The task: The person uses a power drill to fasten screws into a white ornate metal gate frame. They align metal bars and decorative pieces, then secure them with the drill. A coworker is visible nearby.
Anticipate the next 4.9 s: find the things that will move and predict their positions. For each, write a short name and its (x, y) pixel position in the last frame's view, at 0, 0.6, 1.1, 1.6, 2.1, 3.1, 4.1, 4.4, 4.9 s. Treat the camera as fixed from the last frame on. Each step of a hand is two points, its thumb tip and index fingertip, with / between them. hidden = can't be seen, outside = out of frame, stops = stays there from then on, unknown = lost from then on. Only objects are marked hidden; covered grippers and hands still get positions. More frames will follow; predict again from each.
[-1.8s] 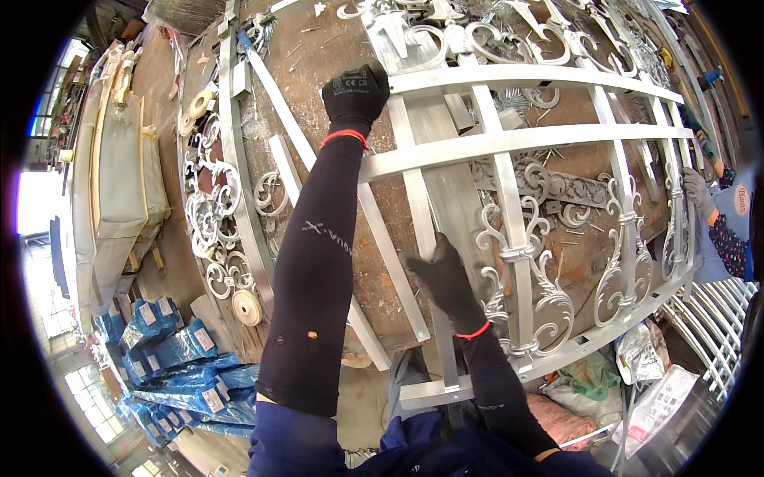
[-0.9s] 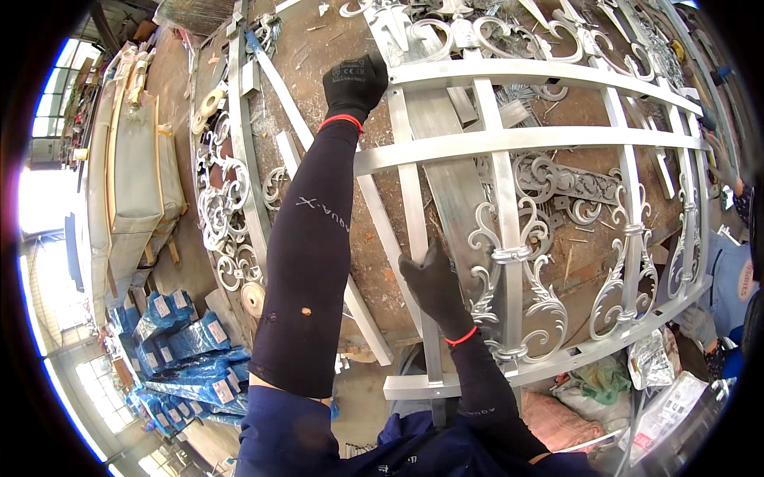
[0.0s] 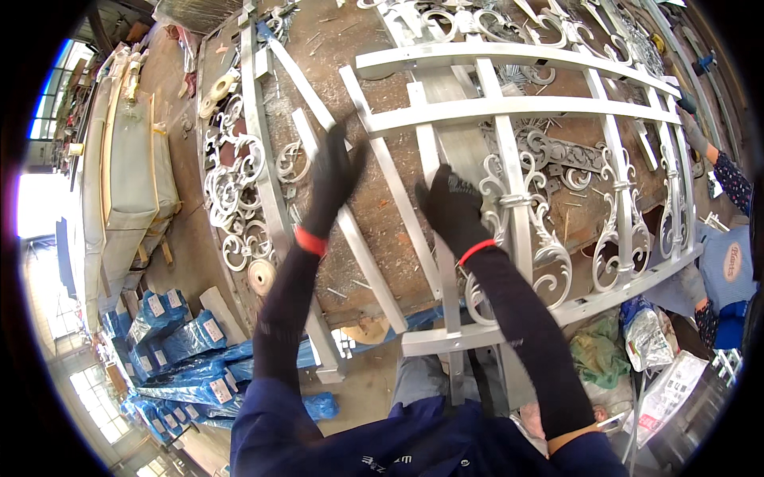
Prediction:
straight silver square metal bar: (439, 233) (456, 301) (459, 258) (449, 234) (445, 234) (446, 241) (460, 254) (456, 262) (462, 257)
white ornate metal gate frame: (555, 173) (579, 216) (568, 192) (564, 179) (555, 174) (559, 171) (565, 188) (572, 193) (566, 185)
left hand: (376, 149)/(360, 120) (450, 351)/(447, 320) (369, 123)/(386, 127) (380, 117)/(391, 123) (410, 93)/(404, 80) (405, 96)/(406, 81) (423, 138)/(415, 101) (414, 129)/(409, 94) (425, 139)/(415, 94)
right hand: (419, 187)/(443, 177) (487, 321)/(505, 301) (454, 349)/(478, 335) (453, 349)/(476, 340) (453, 369)/(469, 355) (462, 371)/(481, 352) (463, 353)/(489, 338) (464, 347)/(482, 339) (469, 369)/(490, 362)

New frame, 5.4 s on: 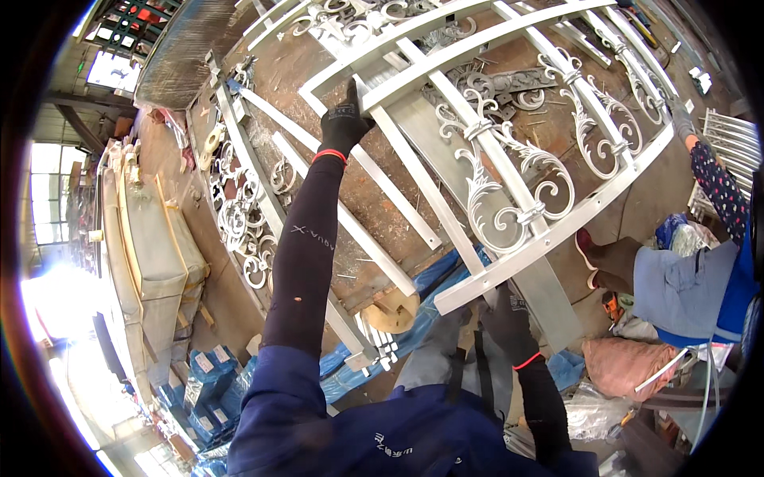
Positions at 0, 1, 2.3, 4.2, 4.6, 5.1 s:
straight silver square metal bar: (430, 191) (426, 204) (422, 232) (432, 214) (441, 199) (467, 197)
white ornate metal gate frame: (519, 113) (519, 113) (517, 121) (523, 100) (510, 97) (495, 104)
left hand: (371, 122)/(343, 83) (367, 119)/(345, 112) (344, 120)/(329, 106) (346, 126)/(335, 107) (361, 130)/(349, 116) (357, 129)/(344, 113)
right hand: (481, 306)/(496, 286) (483, 322)/(493, 303) (489, 334)/(495, 306) (502, 342)/(503, 323) (504, 330)/(506, 322) (524, 360)/(530, 323)

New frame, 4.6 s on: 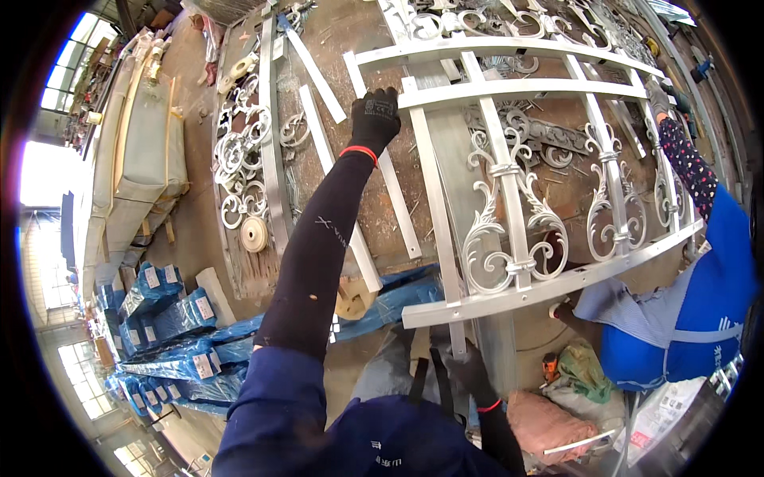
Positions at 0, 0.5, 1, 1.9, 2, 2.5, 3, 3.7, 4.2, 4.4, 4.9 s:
straight silver square metal bar: (439, 215) (464, 223) (458, 204) (470, 168) (470, 165) (461, 167) (459, 167) (458, 167) (456, 166) (459, 164) (463, 169)
straight silver square metal bar: (328, 167) (328, 167) (342, 191) outside outside (444, 8) (447, 7) (416, 49) (418, 48) (413, 30) (423, 42)
white ornate metal gate frame: (549, 155) (541, 161) (525, 131) stops
left hand: (395, 119)/(389, 101) (393, 118)/(387, 97) (368, 286)/(367, 272) (478, 172)/(439, 151) (478, 173)/(440, 148) (468, 171)/(438, 140) (468, 172)/(439, 138) (467, 173)/(438, 139) (466, 171)/(436, 139) (469, 172)/(439, 138) (475, 170)/(443, 138)
right hand: (448, 358)/(453, 351) (456, 393)/(475, 361) (348, 218)/(365, 194) outside outside outside (421, 4)/(431, 0) (395, 14)/(402, 16) (399, 13)/(405, 12) outside outside

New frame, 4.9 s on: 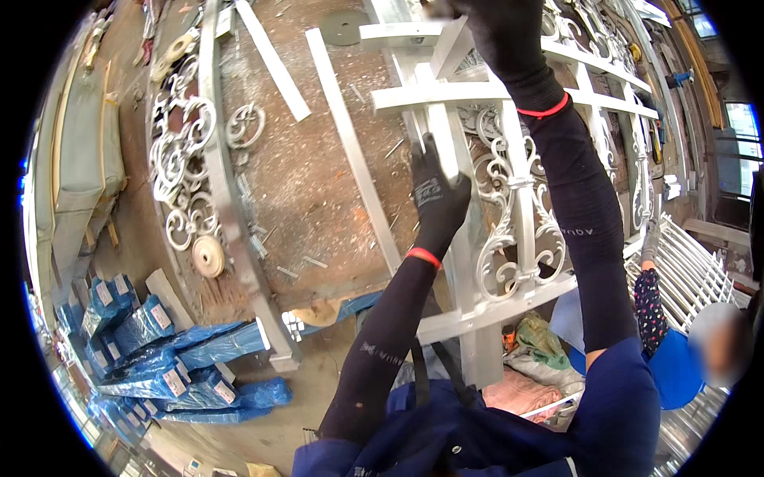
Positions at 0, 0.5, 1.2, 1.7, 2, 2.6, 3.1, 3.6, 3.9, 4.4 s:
straight silver square metal bar: (454, 181) (454, 227) (435, 224) (426, 232) (412, 223) (410, 341) (429, 343) (475, 386) (504, 358) (548, 339)
straight silver square metal bar: (452, 42) (283, 159) stops
white ornate metal gate frame: (531, 161) (531, 161) (550, 181) (544, 173) (538, 154) (547, 183) (582, 218) (580, 198) stops
left hand: (460, 177)/(427, 139) (391, 305)/(391, 288) (399, 104)/(400, 71) (388, 93)/(393, 58) (377, 81)/(381, 49) (385, 83)/(396, 42) (415, 310)/(420, 283) (446, 295)/(438, 268) (445, 284)/(439, 263) (535, 281)/(558, 252)
right hand: outside (271, 193)/(292, 149) (449, 355)/(470, 347) (443, 371)/(461, 358) (428, 356)/(443, 341) (442, 439)/(450, 436) (439, 420)/(448, 414) (445, 454)/(458, 447) (479, 436)/(491, 428) (549, 414)/(562, 402)

